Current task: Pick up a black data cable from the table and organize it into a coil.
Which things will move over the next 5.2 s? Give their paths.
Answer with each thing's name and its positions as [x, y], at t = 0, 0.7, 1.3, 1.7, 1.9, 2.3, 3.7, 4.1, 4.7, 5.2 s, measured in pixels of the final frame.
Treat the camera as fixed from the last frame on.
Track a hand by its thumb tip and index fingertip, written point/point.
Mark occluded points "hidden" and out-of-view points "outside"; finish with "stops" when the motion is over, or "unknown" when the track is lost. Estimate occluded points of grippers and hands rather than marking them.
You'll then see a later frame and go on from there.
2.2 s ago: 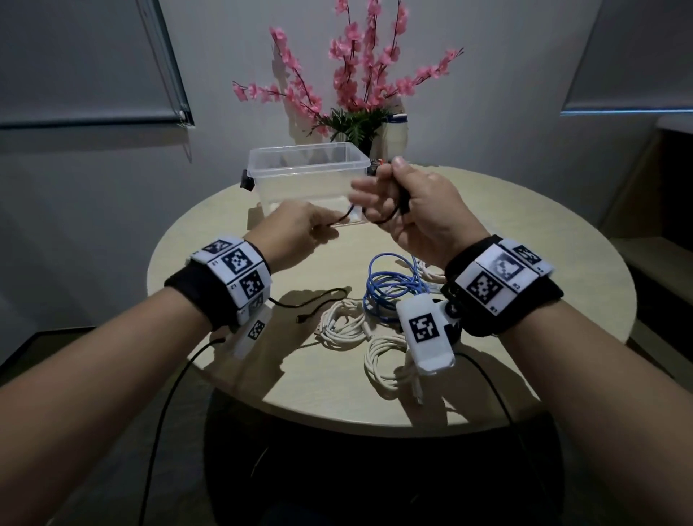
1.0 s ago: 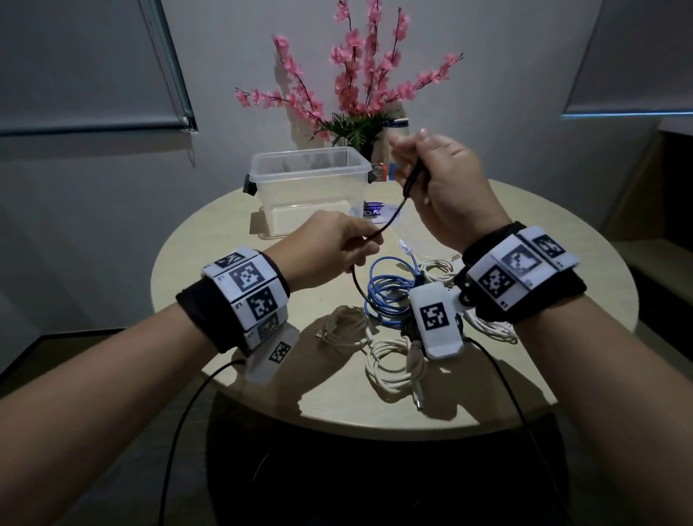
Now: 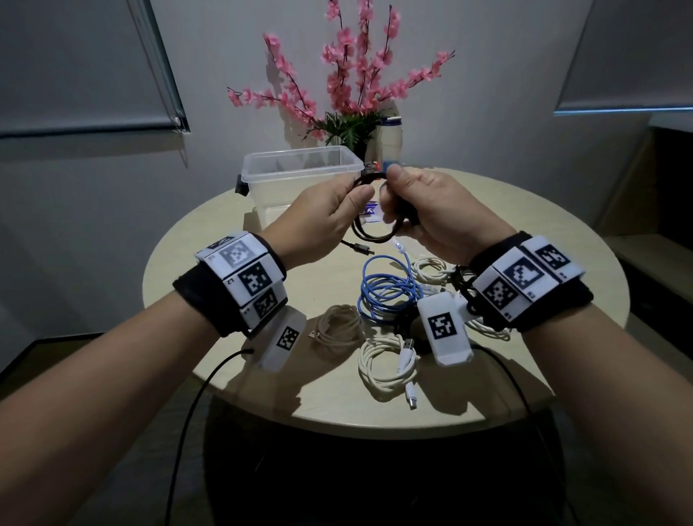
black data cable: [377, 207] [379, 206] [384, 195] [384, 195] [388, 195] [395, 202] [380, 192] [382, 194] [371, 217] [376, 217]
left hand: [368, 188]/[368, 201] [341, 199]/[351, 203] [392, 207]/[397, 222] [397, 235]/[394, 239] [393, 241]/[388, 232] [358, 197]/[349, 198] [376, 201]/[380, 196] [368, 212]/[364, 183] [341, 220]/[371, 212] [364, 232]/[374, 217]
right hand: [387, 170]/[382, 203] [395, 188]/[390, 200] [401, 175]/[394, 186] [403, 173]/[394, 179] [408, 177]/[400, 182] [416, 191]/[407, 196] [395, 184]/[388, 184] [398, 187]/[391, 190] [412, 206]/[410, 205] [392, 209]/[401, 210]

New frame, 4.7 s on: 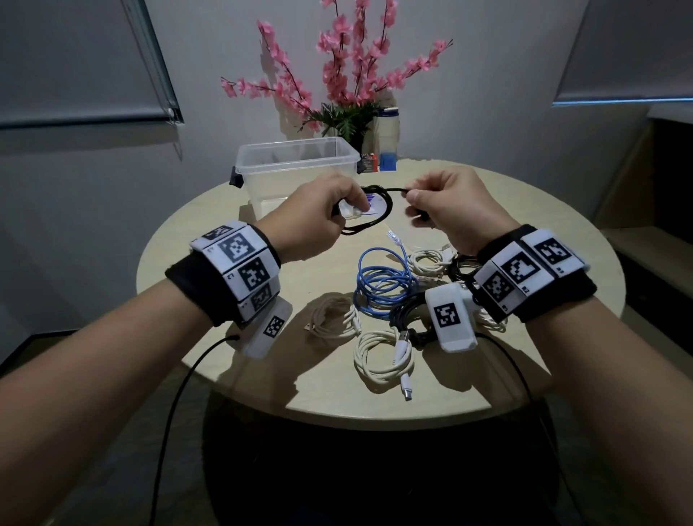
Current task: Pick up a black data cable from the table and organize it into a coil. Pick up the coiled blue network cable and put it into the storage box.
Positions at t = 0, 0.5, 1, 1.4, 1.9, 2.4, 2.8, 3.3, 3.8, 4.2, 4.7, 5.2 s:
black data cable: [366, 208] [371, 208] [376, 195] [359, 234] [358, 224] [336, 258] [326, 282] stops
blue network cable: [386, 283] [386, 283] [386, 283] [386, 283] [386, 283] [386, 283] [384, 281] [377, 241] [371, 205] [368, 213] [388, 204] [382, 202]
left hand: [336, 211]/[366, 203] [359, 223]/[369, 209] [368, 220]/[373, 194] [370, 189]/[371, 216] [361, 186]/[356, 206] [322, 253]/[330, 246] [319, 280]/[324, 275] [344, 256]/[338, 225] [352, 192]/[357, 200] [355, 217]/[364, 197] [373, 206]/[326, 169] [357, 168]/[366, 200]
right hand: [408, 197]/[406, 196] [388, 200]/[396, 201] [383, 192]/[407, 181] [360, 218]/[376, 196] [371, 210]/[372, 208] [390, 263]/[384, 266] [416, 284]/[389, 287] [402, 239]/[400, 239] [405, 210]/[390, 207] [384, 206]/[375, 216] [400, 197]/[388, 193] [395, 202]/[397, 194]

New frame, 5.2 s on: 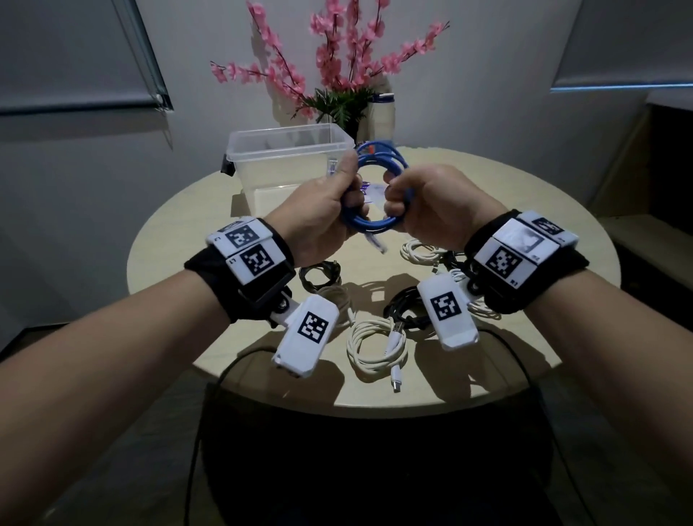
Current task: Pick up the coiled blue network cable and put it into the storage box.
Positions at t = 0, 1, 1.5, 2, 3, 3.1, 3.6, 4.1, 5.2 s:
blue network cable: [376, 187] [386, 196] [387, 194] [383, 209] [381, 213] [381, 214] [377, 217] [384, 218] [384, 213]
left hand: [350, 153]/[360, 186] [348, 180]/[351, 185] [342, 193]/[349, 198] [356, 206]/[373, 201] [360, 197]/[370, 209] [357, 199]/[370, 208] [358, 200]/[371, 205] [369, 205]/[376, 209] [370, 194]/[383, 188]
right hand: [390, 188]/[391, 179] [410, 158]/[389, 177] [408, 158]/[396, 162] [390, 166]/[377, 185] [378, 194]/[369, 195] [378, 194]/[369, 194] [376, 195]/[377, 198] [381, 195]/[374, 200] [375, 193]/[367, 194]

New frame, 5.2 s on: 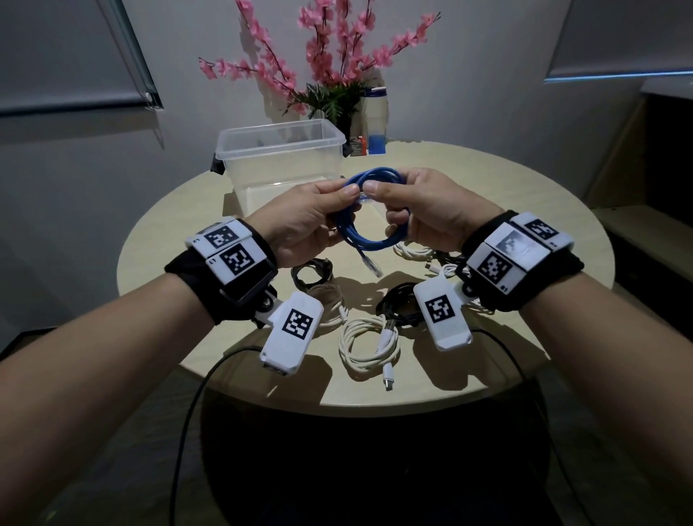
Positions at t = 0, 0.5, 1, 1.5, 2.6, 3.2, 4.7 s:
left hand: [360, 190]/[373, 183] [365, 185]/[389, 178] [353, 185]/[360, 180] [353, 179]/[372, 201] [345, 164]/[365, 209] [337, 180]/[359, 205] [355, 213]/[356, 200]
right hand: [364, 189]/[356, 190] [367, 195]/[360, 187] [383, 173]/[368, 186] [385, 180]/[382, 192] [380, 191]/[361, 198] [385, 186]/[367, 198] [387, 171]/[385, 188]

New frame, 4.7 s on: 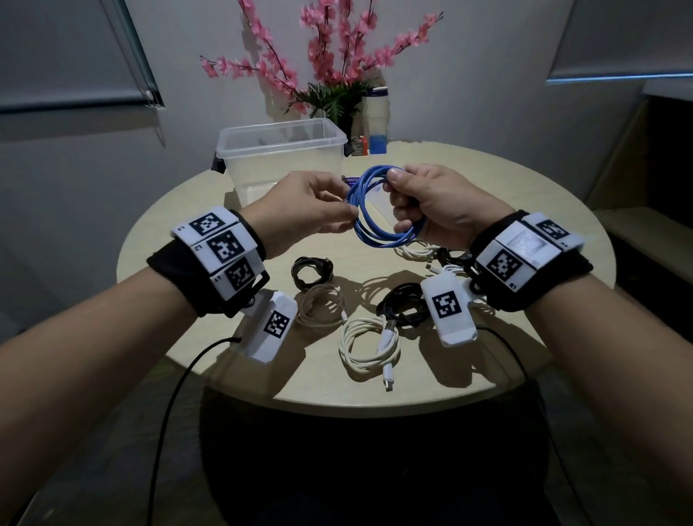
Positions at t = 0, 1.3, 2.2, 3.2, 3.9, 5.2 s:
blue network cable: [384, 206] [382, 204] [378, 204] [378, 196] [374, 202] [357, 230]
left hand: [356, 213]/[358, 200] [368, 209]/[356, 209] [359, 210]/[350, 204] [358, 206]/[351, 196] [351, 221]/[342, 200] [317, 272]/[318, 260]
right hand: [389, 171]/[387, 188] [385, 173]/[377, 187] [382, 177]/[375, 189] [381, 169]/[373, 178] [368, 167]/[365, 179] [370, 219]/[370, 229]

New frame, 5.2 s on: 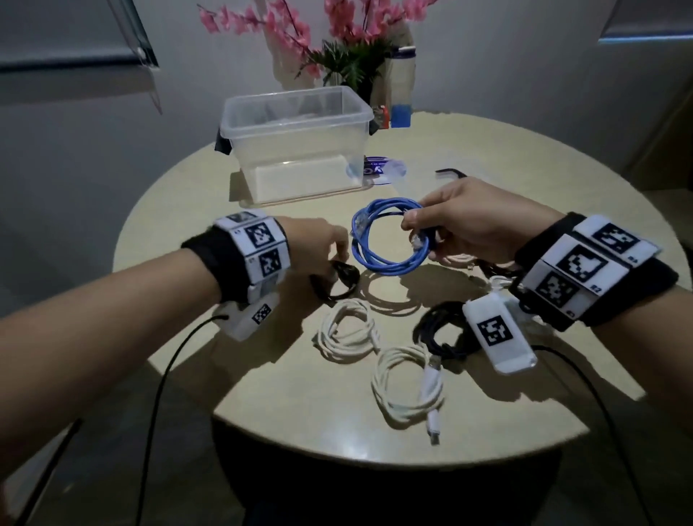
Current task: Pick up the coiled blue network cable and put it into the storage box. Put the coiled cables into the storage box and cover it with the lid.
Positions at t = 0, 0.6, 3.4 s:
black data cable: [335, 281] [279, 101] hidden
blue network cable: [390, 235] [337, 111] [286, 181]
clear plastic storage box: [298, 144] [298, 144] [283, 200]
left hand: [337, 275]/[338, 260] [265, 88]/[259, 90] [248, 186]/[271, 173]
right hand: [404, 220]/[403, 231] [359, 115]/[353, 129] [350, 153]/[363, 165]

